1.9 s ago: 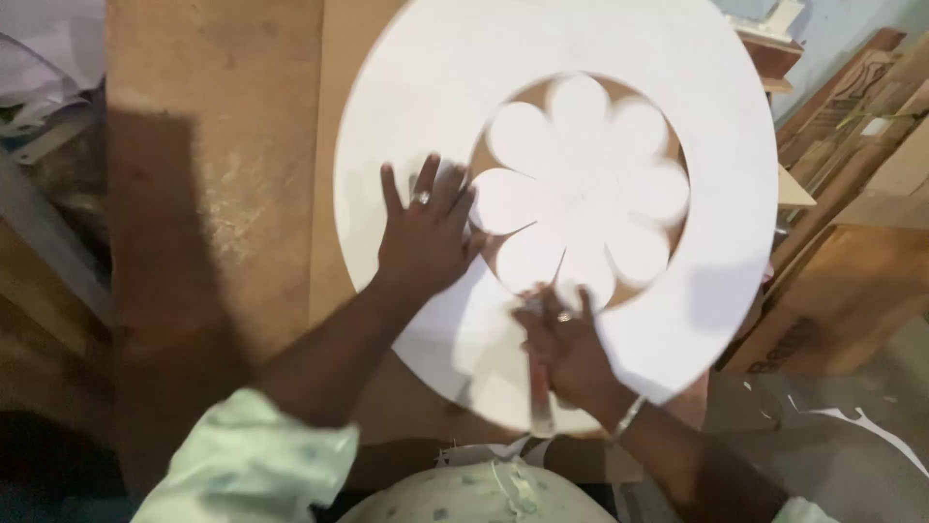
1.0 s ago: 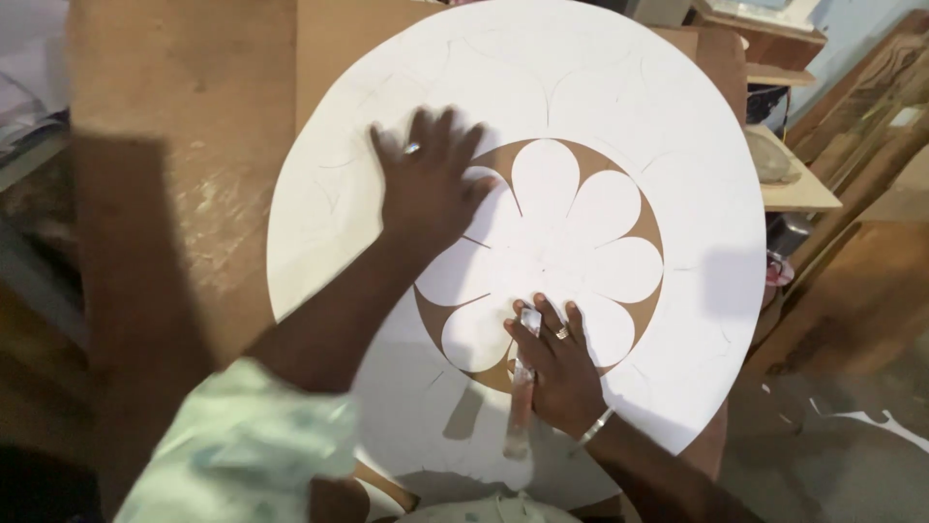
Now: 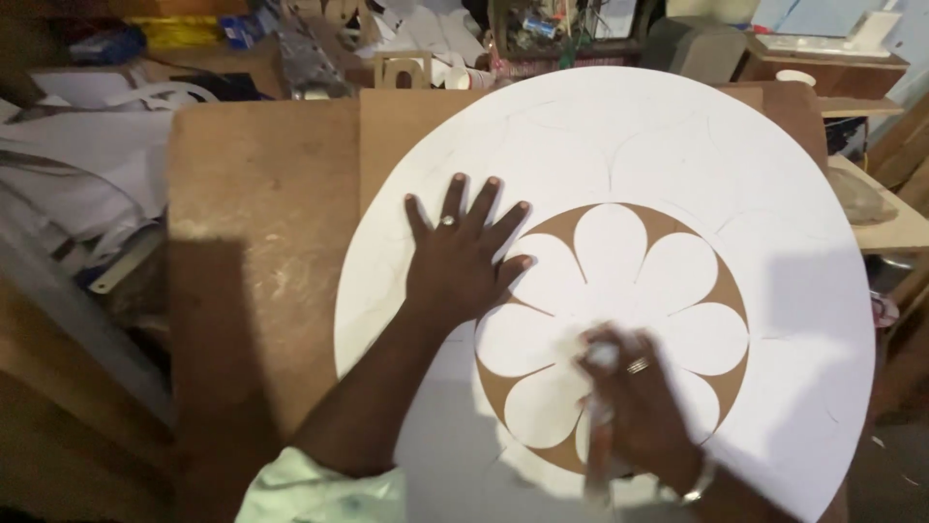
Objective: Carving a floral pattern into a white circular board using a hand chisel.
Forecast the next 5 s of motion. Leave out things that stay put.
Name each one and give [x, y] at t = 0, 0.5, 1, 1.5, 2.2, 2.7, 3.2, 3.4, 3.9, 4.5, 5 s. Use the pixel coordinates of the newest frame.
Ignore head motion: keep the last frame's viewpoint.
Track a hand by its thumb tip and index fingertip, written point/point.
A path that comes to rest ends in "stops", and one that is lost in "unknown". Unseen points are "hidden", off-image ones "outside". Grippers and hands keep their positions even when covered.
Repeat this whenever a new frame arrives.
white circular board with floral cutout: [611, 337] [615, 323] [627, 321] [623, 322] [615, 328] [608, 326] [610, 325] [607, 327] [613, 332] [626, 336] [618, 342]
flat metal hand chisel: [599, 421] [622, 400] [631, 409] [632, 411] [626, 421] [617, 428] [616, 422] [617, 422] [646, 389] [682, 366] [714, 313]
left hand: [532, 262]/[522, 204] [563, 233]/[561, 179] [685, 419]/[751, 371] [685, 421]/[723, 358] [568, 301]/[551, 249] [568, 293]/[553, 244] [585, 321]/[586, 264] [586, 338]/[594, 278] [585, 335]/[583, 280] [563, 415]/[547, 353] [569, 346]/[568, 294]
right hand: [582, 400]/[578, 358] [612, 378]/[617, 336] [615, 408]/[619, 356] [621, 396]/[623, 357] [617, 404]/[619, 363] [602, 413]/[607, 371] [598, 403]/[606, 370] [600, 401]/[608, 372] [643, 363]/[663, 329] [663, 337]/[674, 302] [676, 345]/[671, 306]

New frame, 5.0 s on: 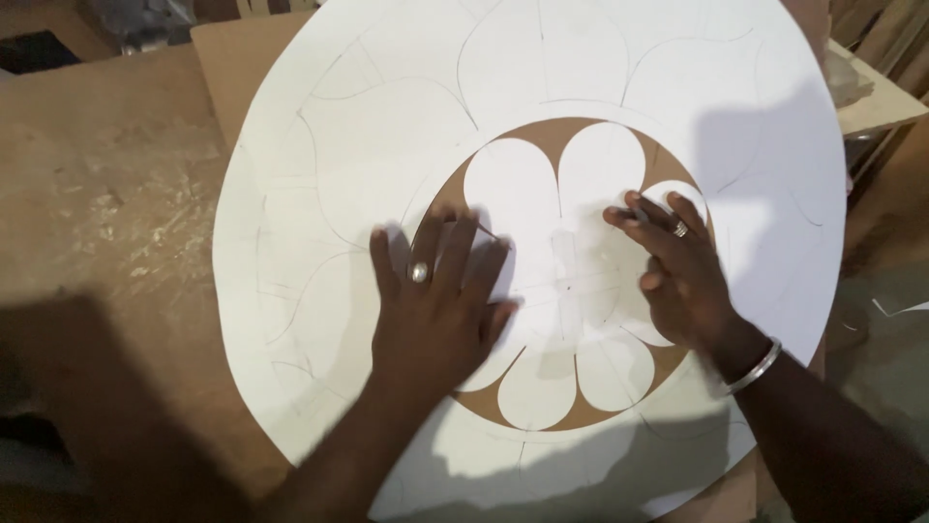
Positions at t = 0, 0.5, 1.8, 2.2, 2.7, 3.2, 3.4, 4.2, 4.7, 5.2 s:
white circular board with floral cutout: [568, 286] [547, 285] [543, 312] [548, 313] [540, 303] stops
flat metal hand chisel: [671, 228] [706, 220] [649, 195] [652, 191] [653, 190] [655, 186] [653, 187] [650, 178] [646, 178] [641, 179]
left hand: [512, 304]/[498, 244] [532, 240]/[518, 171] [517, 271]/[485, 215] [516, 242]/[493, 180] [513, 245]/[495, 189] stops
right hand: [632, 275]/[620, 228] [625, 204]/[616, 187] [572, 183]/[574, 170] [577, 190]/[573, 191] [567, 186]/[566, 187] [570, 182]/[567, 183] [570, 182]/[566, 182] [565, 179]/[560, 191] [561, 181]/[554, 192] [557, 182]/[550, 195]

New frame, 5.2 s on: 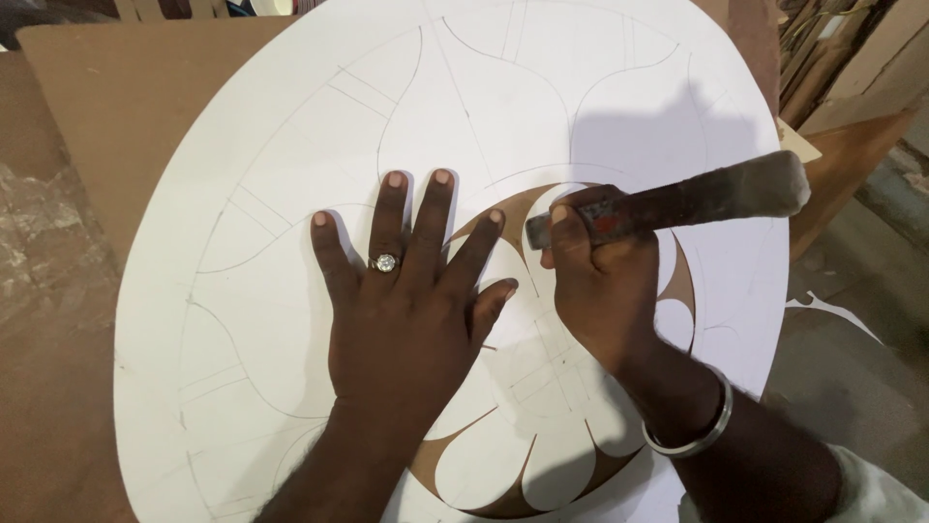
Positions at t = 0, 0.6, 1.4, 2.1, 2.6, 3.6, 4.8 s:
flat metal hand chisel: [665, 206] [661, 209] [656, 216] [647, 224] [646, 230] [640, 248] [640, 265]
right hand: [563, 208]/[552, 222] [556, 211]/[549, 224] [549, 221]/[544, 233] [542, 234]/[540, 245] [544, 242]/[540, 251] [543, 260]/[538, 266] [549, 285]/[546, 287]

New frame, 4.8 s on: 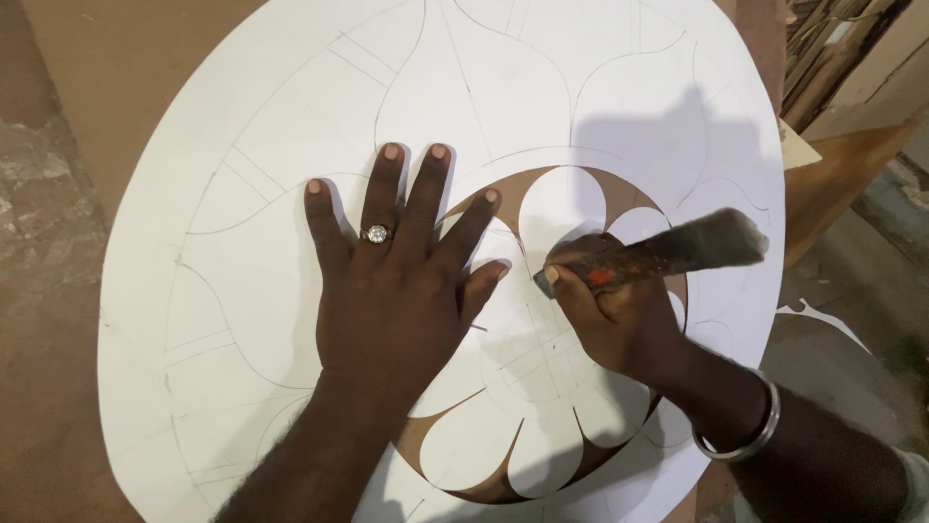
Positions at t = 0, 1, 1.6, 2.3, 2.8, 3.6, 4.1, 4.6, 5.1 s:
white circular board with floral cutout: [537, 344] [605, 370] [607, 268] [576, 256] [576, 257] [554, 239] [466, 237] [477, 203] [473, 194]
flat metal hand chisel: [649, 257] [689, 329] [622, 107] [632, 281] [626, 260] [646, 313] [568, 143] [643, 262] [613, 239]
left hand: [505, 268]/[484, 195] [518, 328]/[467, 231] [525, 463]/[508, 407] [507, 442]/[486, 384] [507, 438]/[487, 382] [524, 464]/[492, 397] [529, 406]/[514, 351] [483, 381]/[476, 279] [483, 359]/[470, 270]
right hand: [555, 273]/[552, 276] [628, 282]/[623, 266] [549, 100]/[544, 84] [554, 283]/[544, 289] [550, 275]/[544, 285] [576, 277]/[568, 273] [497, 119]/[493, 99] [560, 268]/[550, 267] [532, 251]/[527, 257]

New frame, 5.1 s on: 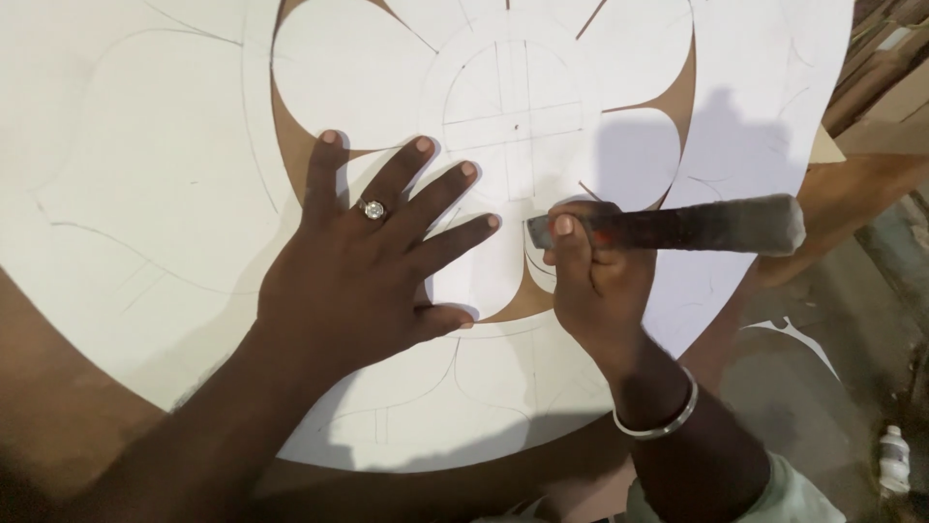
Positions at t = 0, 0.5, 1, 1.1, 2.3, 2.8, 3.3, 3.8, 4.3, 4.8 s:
flat metal hand chisel: [663, 228] [664, 223] [664, 203] [665, 204] [661, 206] [657, 212] [655, 215] [656, 220] [656, 227] [653, 236]
left hand: [473, 329]/[485, 221] [472, 325]/[485, 217] [472, 326]/[484, 217] [470, 324]/[483, 216] [466, 320]/[484, 211] [464, 321]/[480, 213] [464, 318]/[482, 212] stops
right hand: [563, 218]/[553, 223] [562, 214]/[552, 217] [553, 204]/[547, 214] [553, 204]/[547, 216] [550, 213]/[543, 221] [549, 222]/[543, 228] [548, 224]/[542, 228] [547, 230]/[543, 236] [546, 231]/[543, 239] [547, 239]/[544, 245]

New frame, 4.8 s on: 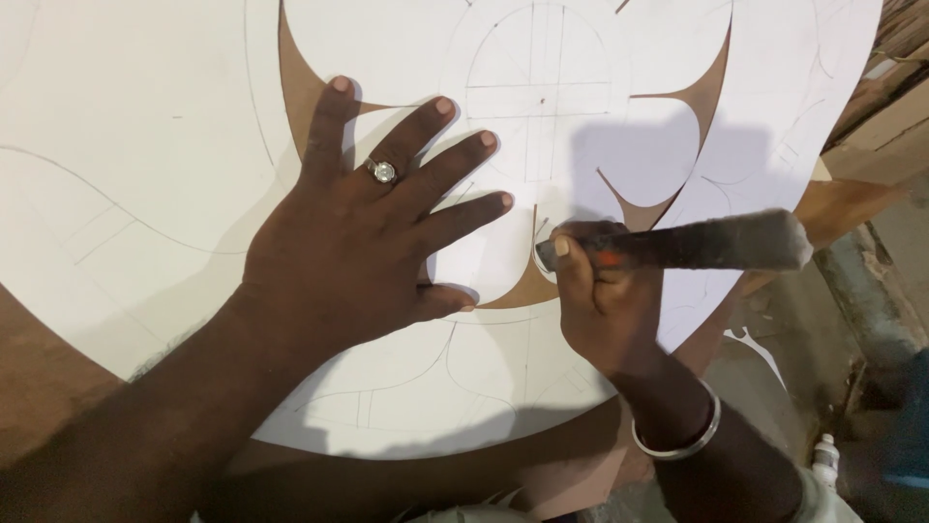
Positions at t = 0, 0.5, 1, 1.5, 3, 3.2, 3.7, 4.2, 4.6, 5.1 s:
flat metal hand chisel: [672, 247] [669, 252] [664, 255] [660, 258] [677, 220] [673, 217] [678, 224] [683, 216] [677, 214] [667, 219]
right hand: [561, 240]/[556, 246] [561, 244]/[554, 253] [561, 253]/[553, 264] [556, 262]/[555, 263] [575, 204]/[570, 204] [572, 202]/[564, 204] [575, 204]/[559, 222] [570, 201]/[558, 218] [566, 202]/[556, 212] [561, 211]/[547, 221]

